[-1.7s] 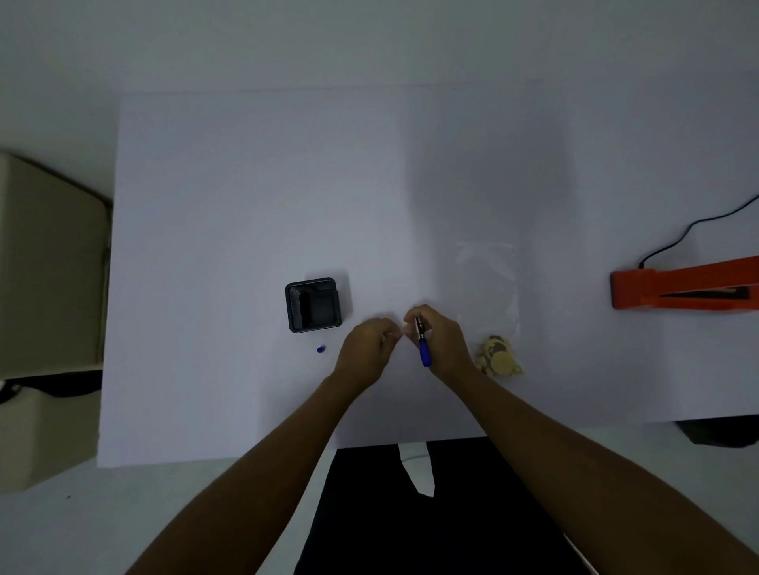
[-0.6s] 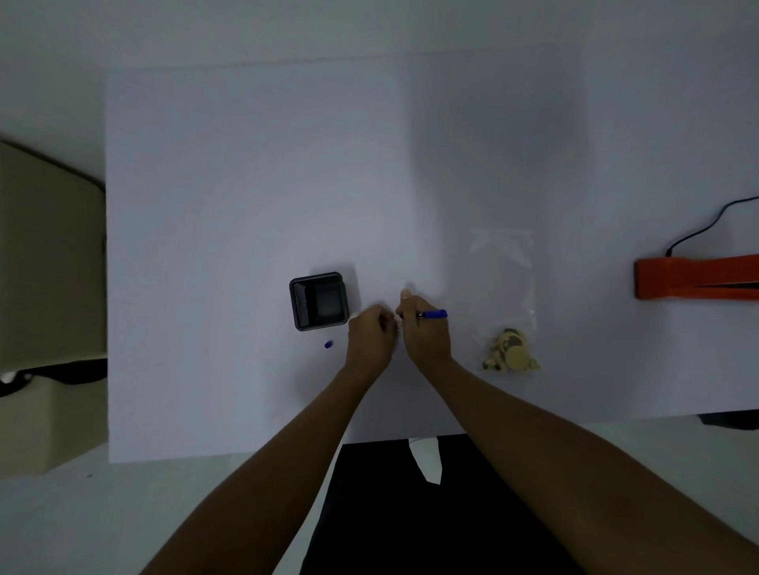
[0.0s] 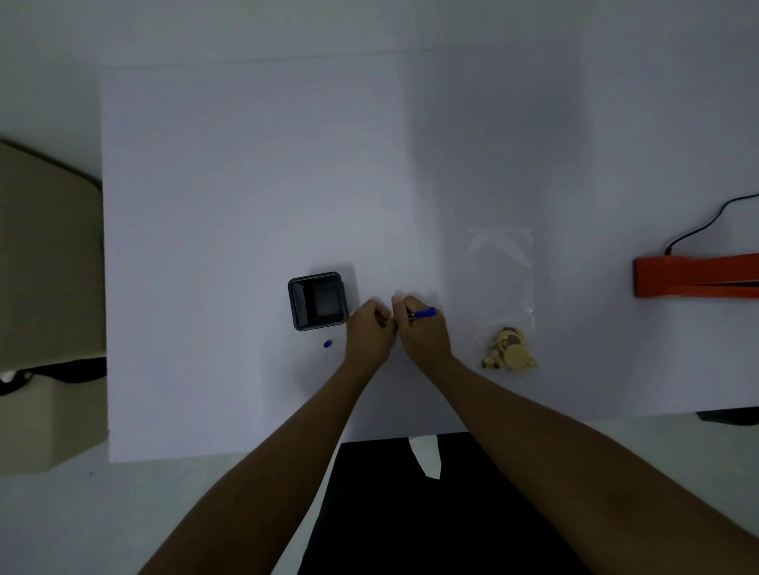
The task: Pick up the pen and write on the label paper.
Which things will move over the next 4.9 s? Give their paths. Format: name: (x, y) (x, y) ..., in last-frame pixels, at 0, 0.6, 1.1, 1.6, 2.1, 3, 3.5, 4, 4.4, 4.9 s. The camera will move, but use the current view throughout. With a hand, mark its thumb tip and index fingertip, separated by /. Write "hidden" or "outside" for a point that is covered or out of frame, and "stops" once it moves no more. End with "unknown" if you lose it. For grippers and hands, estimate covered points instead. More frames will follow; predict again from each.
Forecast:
blue marker pen: (416, 315) (417, 317) (421, 316) (415, 322) (414, 325) (421, 328) (425, 329) (422, 340) stops
right hand: (398, 300)/(406, 323) (401, 300)/(409, 323) (405, 299)/(413, 322) (401, 306)/(407, 327) (402, 307)/(407, 327) (404, 310)/(408, 331) (410, 308)/(415, 330) (405, 320)/(411, 340) (408, 319)/(414, 340) (411, 319)/(420, 340)

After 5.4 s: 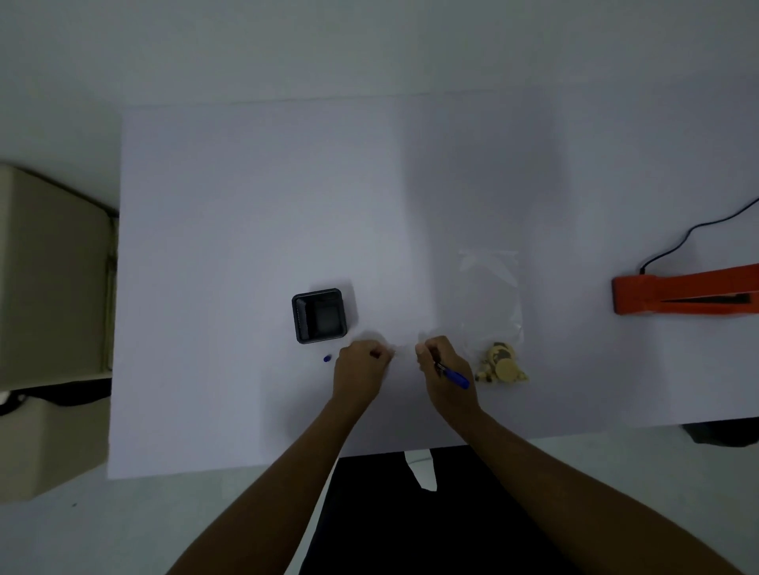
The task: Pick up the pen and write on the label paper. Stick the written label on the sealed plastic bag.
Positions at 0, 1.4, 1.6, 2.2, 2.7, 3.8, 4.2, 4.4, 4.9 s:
blue marker pen: (448, 373) (422, 358) (432, 349) (464, 352) (406, 328) (323, 225) (306, 204) stops
small blue pen cap: (327, 358) (360, 353) (365, 347) (402, 361) (352, 323) hidden hidden hidden hidden
black mesh pen holder: (319, 315) (319, 315) (319, 315) (319, 315) (319, 315) (320, 240) (317, 194) stops
left hand: (389, 349)/(387, 363) (344, 353)/(363, 354) (352, 350)/(372, 349) (390, 352)/(402, 387) (336, 317)/(341, 359) (297, 242)/(302, 247) (295, 197)/(298, 204) (290, 228)/(285, 228) (361, 390)/(358, 365)
right hand: (423, 345)/(426, 358) (404, 327)/(377, 356) (408, 318)/(381, 346) (431, 334)/(434, 363) (380, 299)/(389, 338) (338, 254)/(331, 240) (340, 211)/(326, 198) (353, 237)/(348, 223) (403, 382)/(392, 370)

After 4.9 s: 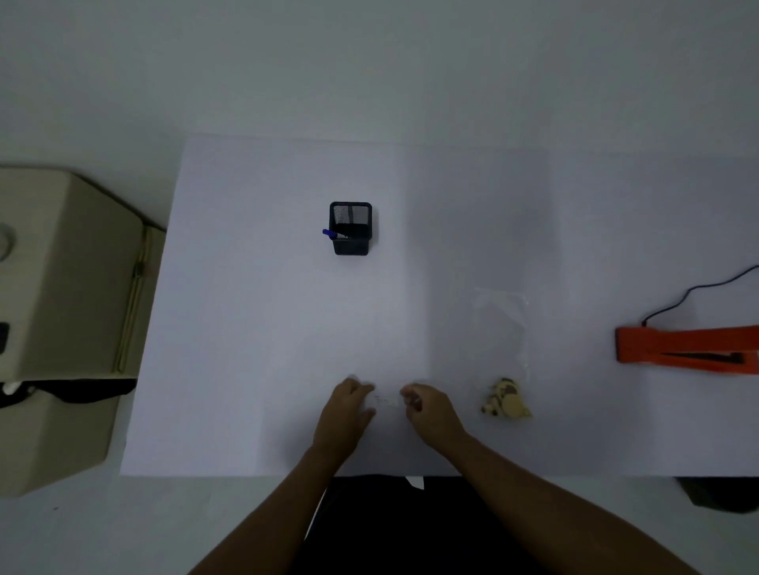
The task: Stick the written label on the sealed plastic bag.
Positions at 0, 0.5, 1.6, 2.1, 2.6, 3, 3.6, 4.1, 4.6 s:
small white label: (387, 401) (387, 405) (392, 406) (394, 408) (429, 305) (451, 285) (469, 284) (467, 287) (459, 276)
left hand: (373, 412)/(372, 388) (375, 408)/(373, 407) (382, 409)/(380, 406) (389, 407)/(388, 410) (413, 320)/(417, 319) (447, 290)/(456, 284) (456, 285)/(472, 285) (457, 284)/(472, 288) (451, 273)/(468, 281)
right hand: (414, 408)/(404, 396) (408, 418)/(396, 405) (406, 411)/(403, 403) (397, 414)/(399, 418) (437, 321)/(438, 307) (461, 304)/(466, 277) (486, 300)/(485, 274) (480, 304)/(483, 277) (474, 303)/(468, 273)

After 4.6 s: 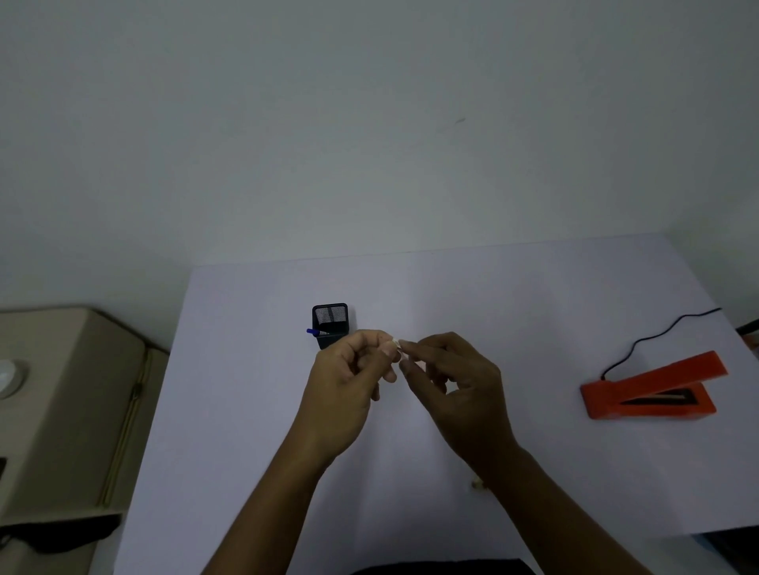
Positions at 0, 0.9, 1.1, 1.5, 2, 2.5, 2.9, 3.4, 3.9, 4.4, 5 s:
small white label: (396, 345) (384, 358) (378, 365) (373, 406) (384, 390) (444, 398) (479, 403) (483, 404) (478, 413) stops
white label backing paper: hidden hidden (370, 374) (345, 402) (357, 406) (369, 410) stops
left hand: (387, 342)/(400, 346) (374, 354)/(381, 363) (360, 358)/(364, 366) (339, 382)/(341, 394) (376, 386)/(373, 389) (444, 400)/(449, 389) (472, 402)/(463, 388) (474, 407)/(474, 409) (477, 412)/(470, 409) (477, 418)/(471, 414) (481, 409)/(468, 413)
right hand: (406, 362)/(401, 342) (391, 355)/(381, 358) (386, 368)/(379, 375) (384, 407)/(383, 416) (394, 377)/(384, 385) (455, 392)/(447, 393) (494, 408)/(487, 409) (497, 405)/(496, 410) (490, 415)/(489, 418) (490, 415)/(492, 422) (485, 411)/(493, 421)

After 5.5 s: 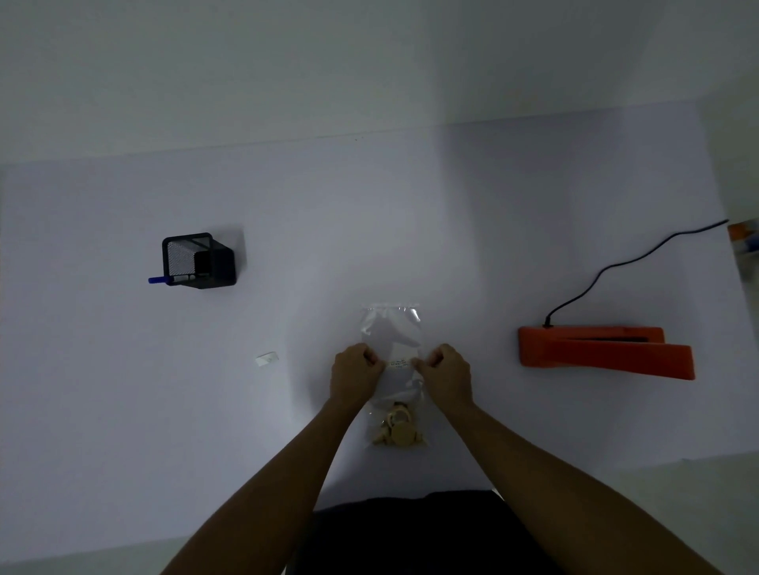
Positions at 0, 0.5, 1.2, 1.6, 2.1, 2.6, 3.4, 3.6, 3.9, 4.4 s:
small white label: (400, 364) (398, 364) (396, 363) (395, 364) (395, 364) (395, 364) (373, 255) stops
clear plastic bag of wooden discs: (396, 384) (396, 384) (396, 384) (396, 384) (396, 384) (394, 389) (374, 277) stops
left hand: (380, 362)/(376, 366) (388, 366)/(373, 364) (380, 368)/(373, 364) (379, 356)/(371, 356) (387, 361)/(370, 351) (371, 406)/(357, 425) (358, 329)/(347, 319) (366, 343)/(335, 319) (424, 382)/(394, 352) (559, 408)/(540, 355)
right hand: (414, 360)/(434, 368) (408, 362)/(431, 369) (408, 357)/(427, 367) (404, 361)/(424, 366) (402, 360)/(428, 358) (428, 408)/(435, 415) (398, 328)/(397, 308) (418, 331)/(415, 312) (481, 365)/(474, 353) (709, 368)/(716, 372)

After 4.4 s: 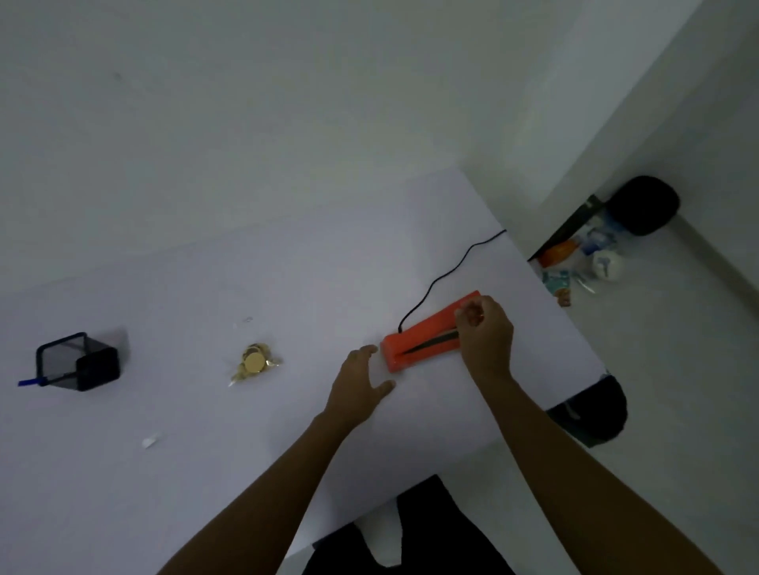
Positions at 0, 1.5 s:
orange heat sealer: (434, 334) (406, 260)
left hand: (395, 382)/(375, 347) (370, 282)/(362, 246)
right hand: (461, 310)/(464, 310) (441, 265)/(438, 249)

